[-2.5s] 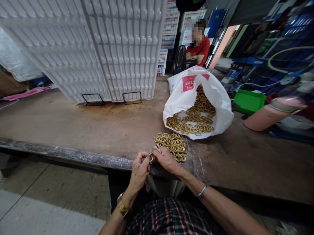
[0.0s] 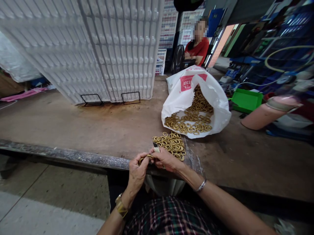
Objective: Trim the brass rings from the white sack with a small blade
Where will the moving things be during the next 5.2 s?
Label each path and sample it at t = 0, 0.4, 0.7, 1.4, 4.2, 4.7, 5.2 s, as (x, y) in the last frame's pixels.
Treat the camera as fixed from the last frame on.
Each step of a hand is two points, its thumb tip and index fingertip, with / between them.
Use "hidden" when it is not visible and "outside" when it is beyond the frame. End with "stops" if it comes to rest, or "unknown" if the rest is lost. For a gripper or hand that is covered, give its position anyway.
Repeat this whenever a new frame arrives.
small blade with white handle: (156, 148) (156, 150) (154, 150) (156, 150) (155, 135) (149, 137) (158, 153)
left hand: (149, 156)/(151, 155) (150, 158)/(151, 158) (150, 157)/(150, 160) (147, 157)/(147, 162) unknown
right hand: (150, 156)/(150, 155) (149, 151)/(153, 159) (148, 152)/(151, 160) (150, 152)/(149, 158) (156, 138)/(156, 136) (154, 140)/(153, 138) (154, 154)/(152, 156)

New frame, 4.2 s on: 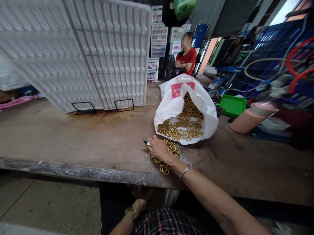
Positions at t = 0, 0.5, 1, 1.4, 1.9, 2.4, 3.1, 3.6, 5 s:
small blade with white handle: (148, 143) (142, 145) (150, 163) (154, 163) (155, 161) (155, 161) (145, 171) (151, 154) (147, 160)
handful of brass rings: hidden hidden (145, 166) (146, 167) (148, 169) (147, 169) (141, 172) (143, 172) (140, 165)
right hand: (149, 146)/(149, 144) (147, 148)/(146, 146) (146, 164)/(145, 166) (147, 163)/(150, 174) (149, 164)/(148, 170) (149, 164)/(147, 168) (149, 173)/(145, 173) (155, 158)/(151, 154) (144, 161)/(145, 166)

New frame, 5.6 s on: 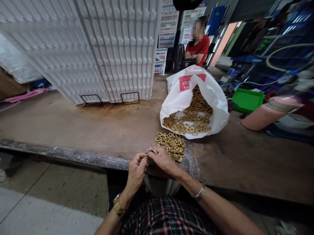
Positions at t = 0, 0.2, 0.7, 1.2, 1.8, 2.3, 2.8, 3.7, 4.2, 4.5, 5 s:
small blade with white handle: (154, 150) (154, 152) (154, 151) (148, 159) (156, 135) (157, 132) (150, 143) (151, 152) (151, 150) (151, 154) (146, 156)
handful of brass rings: (145, 159) (146, 161) (144, 162) (143, 162) (141, 169) (142, 166) (142, 163) (144, 160) (143, 163) stops
left hand: (148, 156)/(149, 158) (148, 157)/(149, 160) (146, 157)/(146, 160) (144, 156)/(144, 160) (143, 159)/(144, 163) unknown
right hand: (148, 153)/(148, 157) (149, 153)/(147, 158) (149, 151)/(146, 157) (151, 160)/(148, 159) (159, 138)/(159, 135) (159, 136)/(159, 132) (152, 146)/(147, 144) (145, 152)/(147, 157) (146, 151)/(146, 157) (149, 154)/(146, 157) (151, 158)/(147, 158)

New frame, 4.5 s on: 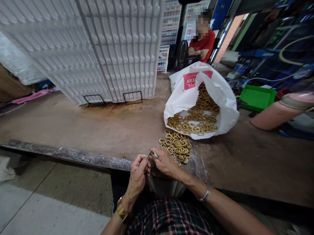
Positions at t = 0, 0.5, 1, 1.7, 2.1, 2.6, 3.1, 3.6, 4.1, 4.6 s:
small blade with white handle: (155, 155) (151, 157) (163, 134) (162, 133) (160, 136) (164, 134) (159, 135) (157, 146) (157, 151) (154, 154)
handful of brass rings: (146, 166) (146, 164) (143, 169) (144, 168) (143, 169) (143, 171) (144, 170) (140, 163) (140, 165) (146, 166)
left hand: (147, 158)/(148, 162) (147, 160)/(147, 166) (145, 157)/(145, 161) (145, 156)/(144, 161) (144, 155)/(143, 162) (145, 157)/(144, 164) (145, 157)/(146, 162) (148, 158)/(147, 152) (147, 160)/(150, 159) (149, 159)/(149, 162)
right hand: (154, 155)/(150, 158) (155, 159)/(152, 159) (168, 137)/(165, 134) (166, 134)/(166, 133) (162, 138)/(162, 138) (167, 136)/(166, 136) (161, 137)/(161, 135) (153, 152)/(153, 154) (151, 153)/(152, 159) (149, 155)/(152, 162)

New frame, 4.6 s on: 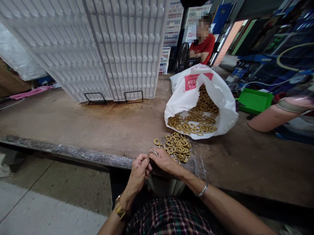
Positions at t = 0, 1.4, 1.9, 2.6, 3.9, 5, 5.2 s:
small blade with white handle: (155, 152) (150, 159) (156, 141) (158, 139) (161, 144) (155, 152) (154, 152)
handful of brass rings: (147, 164) (145, 166) (144, 173) (143, 168) (152, 157) (150, 158) (149, 159)
left hand: (149, 157)/(150, 160) (146, 157)/(146, 162) (147, 162)/(146, 166) (147, 157)/(146, 158) (155, 150)/(154, 152) (152, 149)/(151, 153) (152, 149)/(151, 154)
right hand: (150, 153)/(153, 160) (154, 158)/(151, 159) (160, 144)/(158, 143) (158, 141)/(159, 140) (156, 143)/(158, 150) (158, 154)/(155, 154) (158, 154)/(154, 153)

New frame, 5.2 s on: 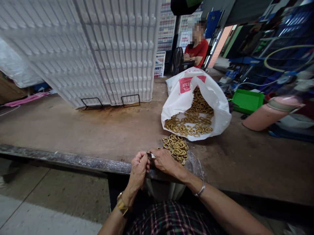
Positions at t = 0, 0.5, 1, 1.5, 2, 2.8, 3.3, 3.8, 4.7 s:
small blade with white handle: (152, 155) (140, 154) (146, 147) (149, 150) (149, 153) (147, 154) (149, 151) (145, 161) (145, 165)
handful of brass rings: (147, 163) (136, 165) (134, 168) (136, 168) (138, 169) (139, 171) (139, 172) (139, 173) (141, 196)
left hand: (149, 153)/(148, 158) (136, 154)/(136, 159) (135, 154)/(136, 158) (138, 156)/(136, 161) (141, 158)/(137, 157) (141, 157)/(141, 160) (141, 159)/(140, 163) (139, 160)/(139, 164) (145, 183)/(144, 189)
right hand: (155, 157)/(152, 157) (143, 155)/(142, 155) (142, 149)/(143, 157) (144, 155)/(145, 159) (144, 155)/(145, 159) (142, 155)/(143, 159) (144, 154)/(143, 159) (147, 163)/(144, 163) (150, 168)/(146, 165)

